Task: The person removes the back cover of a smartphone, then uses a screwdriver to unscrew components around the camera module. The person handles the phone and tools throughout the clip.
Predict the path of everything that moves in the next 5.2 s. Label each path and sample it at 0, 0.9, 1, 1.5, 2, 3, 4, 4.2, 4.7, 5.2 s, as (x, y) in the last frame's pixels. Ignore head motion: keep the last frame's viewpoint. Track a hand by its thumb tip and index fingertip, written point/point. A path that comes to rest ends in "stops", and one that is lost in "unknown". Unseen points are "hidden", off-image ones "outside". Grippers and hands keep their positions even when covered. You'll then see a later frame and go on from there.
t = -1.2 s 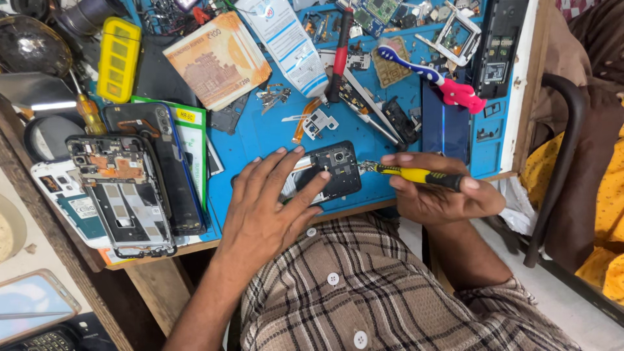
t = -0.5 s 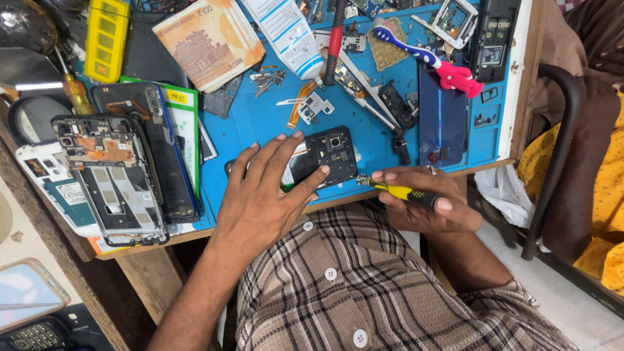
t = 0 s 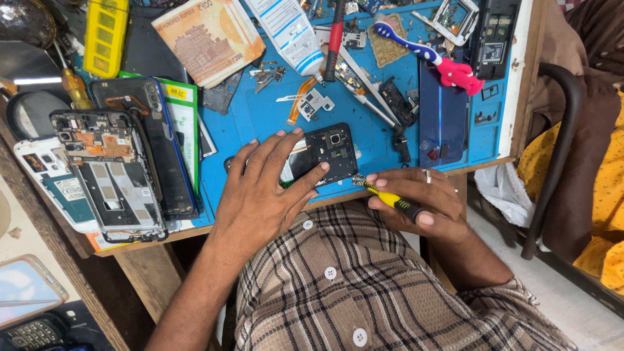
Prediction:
black smartphone with green-lettered screen film: (292, 161) (290, 162) (290, 161) (293, 161) (298, 169) (295, 172) (318, 167) (329, 175) (347, 192) (349, 190)
yellow and black screwdriver: (392, 200) (377, 203) (385, 192) (389, 187) (409, 125) (399, 135) hidden hidden hidden hidden
left hand: (314, 197)/(327, 166) (314, 200)/(317, 165) (312, 201)/(315, 164) (307, 199)/(308, 147) (307, 201)/(297, 146) (242, 155)/(321, 138) (266, 142)/(345, 144) (273, 142)/(366, 152) (280, 176)/(379, 162) (284, 171)/(387, 156)
right hand: (369, 199)/(411, 208) (370, 217)/(389, 211) (359, 206)/(398, 196) (366, 202)/(410, 189) (391, 133)/(419, 91) (360, 187)/(318, 57) (363, 173)/(337, 55) (376, 185)/(340, 55) (391, 199)/(383, 74) (394, 195)/(385, 70)

